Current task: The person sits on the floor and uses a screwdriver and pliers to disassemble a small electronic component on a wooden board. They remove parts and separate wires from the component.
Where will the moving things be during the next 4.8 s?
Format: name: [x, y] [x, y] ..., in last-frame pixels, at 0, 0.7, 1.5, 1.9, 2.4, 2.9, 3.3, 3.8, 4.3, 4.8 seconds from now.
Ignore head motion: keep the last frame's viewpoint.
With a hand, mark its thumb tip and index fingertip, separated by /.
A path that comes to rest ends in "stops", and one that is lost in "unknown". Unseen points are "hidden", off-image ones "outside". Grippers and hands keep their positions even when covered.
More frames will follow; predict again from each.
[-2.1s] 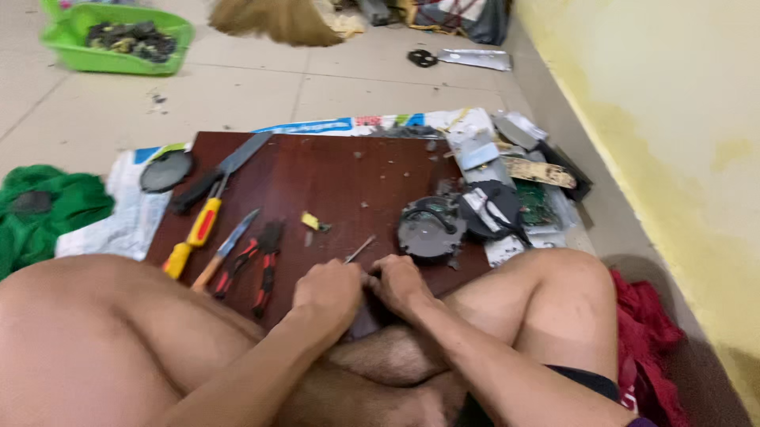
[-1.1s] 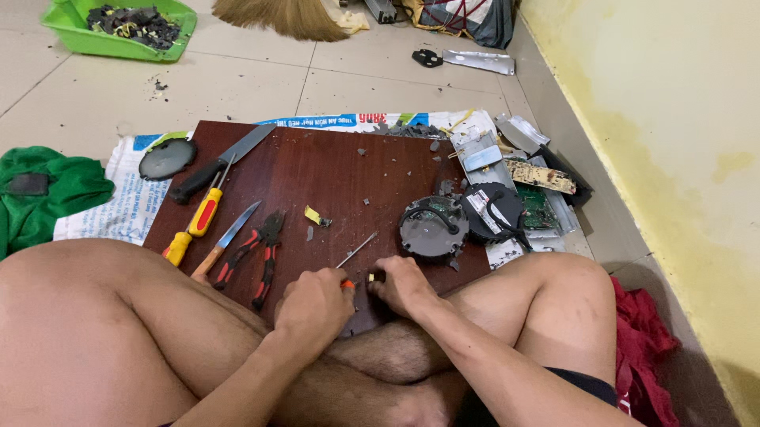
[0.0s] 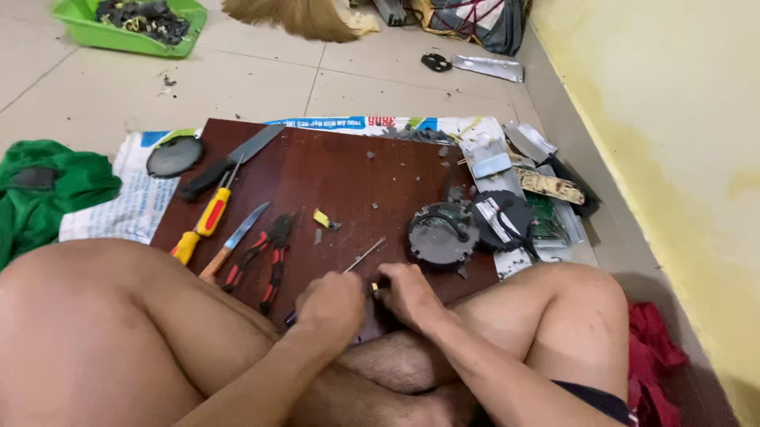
left hand: [353, 298]/[343, 303] [351, 296]/[348, 298] [349, 286]/[345, 290] [347, 284]/[341, 285] [345, 280]/[344, 283] [385, 298]/[387, 303] [356, 298]/[349, 302] [367, 278]/[361, 282] [354, 291]/[356, 291] [384, 287]/[383, 290]

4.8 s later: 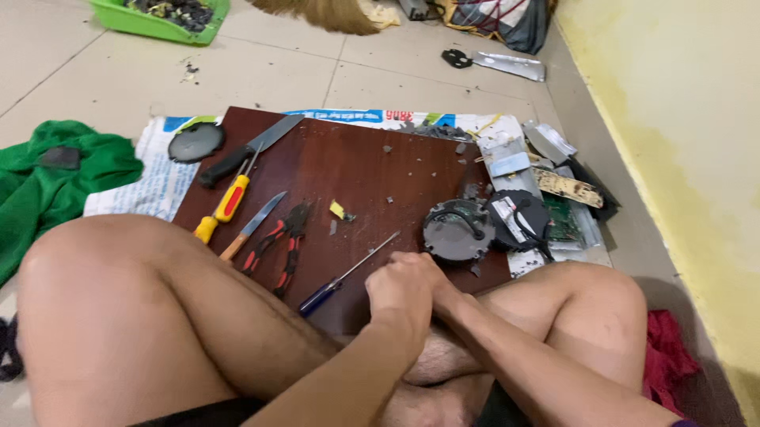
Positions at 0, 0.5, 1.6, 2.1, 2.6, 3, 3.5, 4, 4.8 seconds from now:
stubby blue and orange screwdriver: [365, 280] [361, 279] hidden hidden hidden hidden [371, 317] [371, 317] [375, 290]
small black and yellow electronic component: [389, 279] [389, 282] [385, 282] [387, 279] [398, 261] [391, 263] [387, 269] [382, 277] [396, 278]
left hand: [399, 280]/[397, 283] [359, 282]/[357, 284] [362, 281]/[358, 284] [366, 289]/[364, 295] [363, 269]/[364, 271] [382, 273]/[387, 262] [387, 278]/[388, 263] [377, 284]/[384, 272] [373, 290]/[364, 296]
right hand: [391, 276]/[382, 272] [386, 287]/[391, 277] [383, 285]/[388, 279] [383, 285]/[386, 277] [398, 268]/[400, 257] [396, 264]/[396, 259] [390, 264]/[391, 269] [386, 279]/[386, 273] [395, 285]/[395, 272]

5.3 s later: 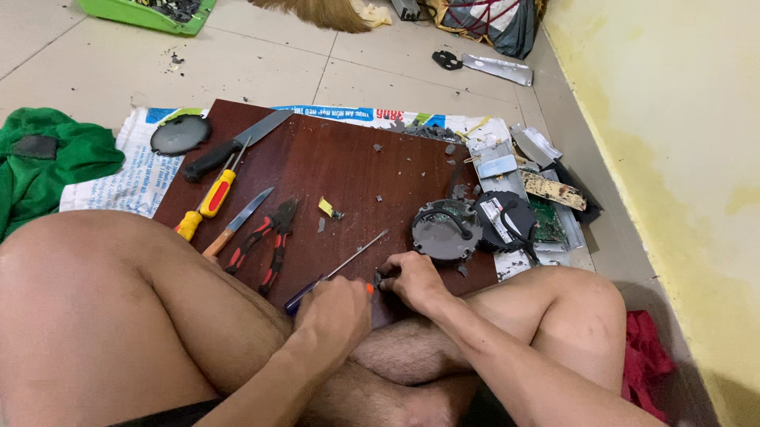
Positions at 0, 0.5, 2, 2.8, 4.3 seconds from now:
small black and yellow electronic component: [381, 279] [380, 279] [369, 273] [349, 276] [357, 280]
left hand: [363, 294]/[355, 299] [353, 301]/[355, 308] [366, 282]/[361, 274] [350, 289]/[345, 278] [358, 293]/[353, 285]
right hand: [382, 287]/[381, 274] [384, 285]/[379, 273] [377, 272]/[363, 275] [353, 277]/[354, 275] [364, 282]/[348, 280]

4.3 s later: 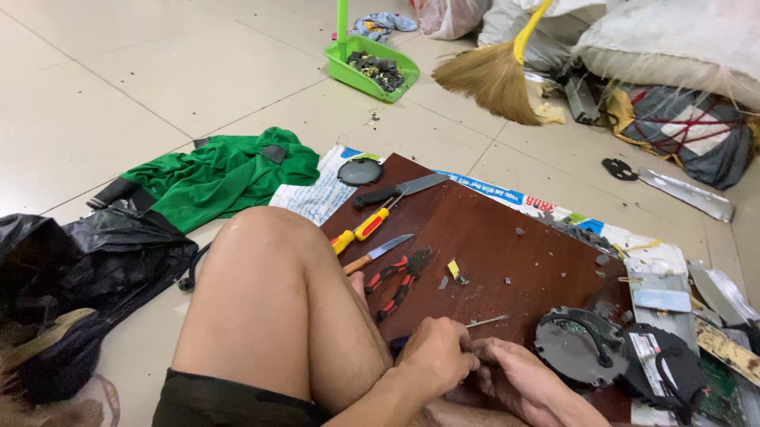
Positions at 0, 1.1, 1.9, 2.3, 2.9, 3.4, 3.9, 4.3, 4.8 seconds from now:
small black and yellow electronic component: [471, 351] hidden hidden hidden [454, 314] [464, 343] [462, 355] [466, 354] [471, 353]
left hand: [471, 364]/[467, 354] [471, 359]/[472, 361] [453, 354]/[465, 359] [455, 348]/[470, 354] [454, 318]/[459, 303] [456, 351]/[467, 335] [459, 373]/[437, 358] [456, 358]/[464, 354] [454, 352]/[455, 357]
right hand: [476, 356]/[460, 347] [479, 352]/[488, 363] [469, 358]/[474, 365] [474, 355]/[478, 360] [469, 294]/[465, 295] [465, 336]/[468, 353] [472, 356]/[469, 366] [467, 353]/[471, 368] [468, 354]/[465, 357]

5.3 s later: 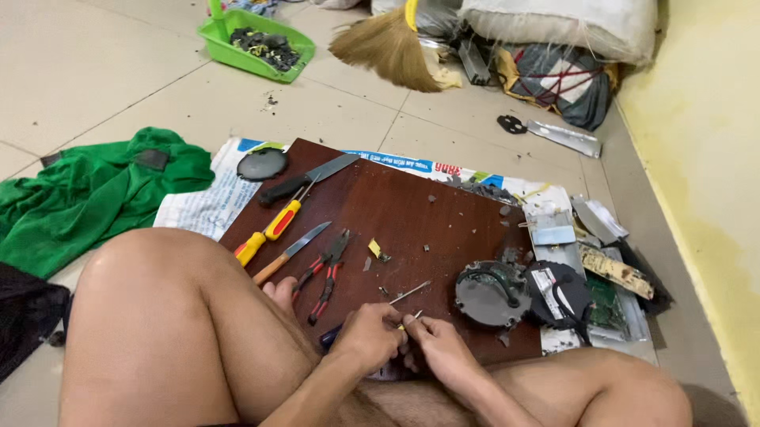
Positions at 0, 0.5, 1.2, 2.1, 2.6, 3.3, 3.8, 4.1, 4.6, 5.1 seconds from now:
stubby blue and orange screwdriver: [371, 367] [371, 367] [371, 367] [371, 367] [371, 367] [371, 367] [371, 367] [371, 367] [371, 367] [392, 323]
long thin screwdriver with dark blue handle: [394, 300] [394, 300] [394, 300] [394, 300] [394, 300] [394, 300] [394, 300] [375, 302] [359, 278] [329, 276]
small yellow scrap piece: [375, 249] [375, 249] [375, 249] [375, 249] [375, 249] [375, 249] [375, 249] [375, 249] [361, 240] [355, 245]
left hand: [400, 336]/[407, 329] [401, 334]/[397, 331] [400, 324]/[396, 324] [411, 334]/[408, 329] [411, 332]/[408, 329] [398, 339]/[409, 331] [359, 322]/[363, 312] [377, 311]/[363, 310] [339, 276]/[331, 287] [390, 329]/[380, 318]
right hand: [403, 317]/[401, 346] [404, 312]/[404, 345] [407, 313]/[396, 330] [410, 315]/[395, 323] [412, 323]/[393, 332] [411, 319]/[396, 337] [410, 333]/[413, 347] [404, 337]/[413, 334] [401, 341]/[408, 332] [408, 341]/[420, 334]

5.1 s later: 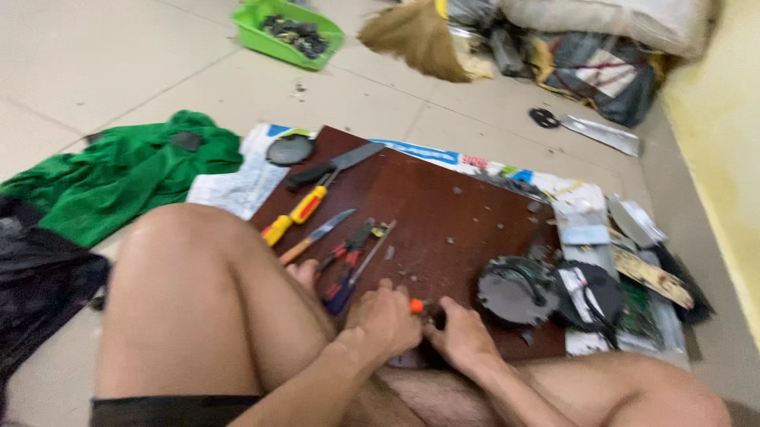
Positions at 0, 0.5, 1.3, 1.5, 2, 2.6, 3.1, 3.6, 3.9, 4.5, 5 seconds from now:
stubby blue and orange screwdriver: [413, 307] [421, 313] [411, 306] [406, 293] [385, 263] [379, 263] [381, 266] [405, 301] [402, 311] hidden hidden
small black and yellow electronic component: [432, 314] [437, 320] [432, 302] hidden hidden hidden hidden [423, 305] [418, 307] [416, 317] [416, 317]
left hand: [409, 316]/[400, 305] [422, 310]/[406, 320] [411, 304]/[403, 318] [410, 290]/[405, 309] [387, 265]/[388, 272] [383, 257]/[390, 275] [389, 262]/[395, 274] [412, 307]/[395, 308] [406, 314]/[388, 315] [393, 338]/[394, 333] [400, 336]/[397, 323]
right hand: [426, 330]/[439, 323] [428, 335]/[428, 328] [428, 307]/[430, 302] [402, 342]/[417, 344] [375, 343]/[377, 344] [373, 344]/[375, 341] [380, 275]/[382, 281] [417, 312]/[417, 312] [414, 317]/[413, 312] [413, 324]/[414, 316] [414, 325]/[415, 320]

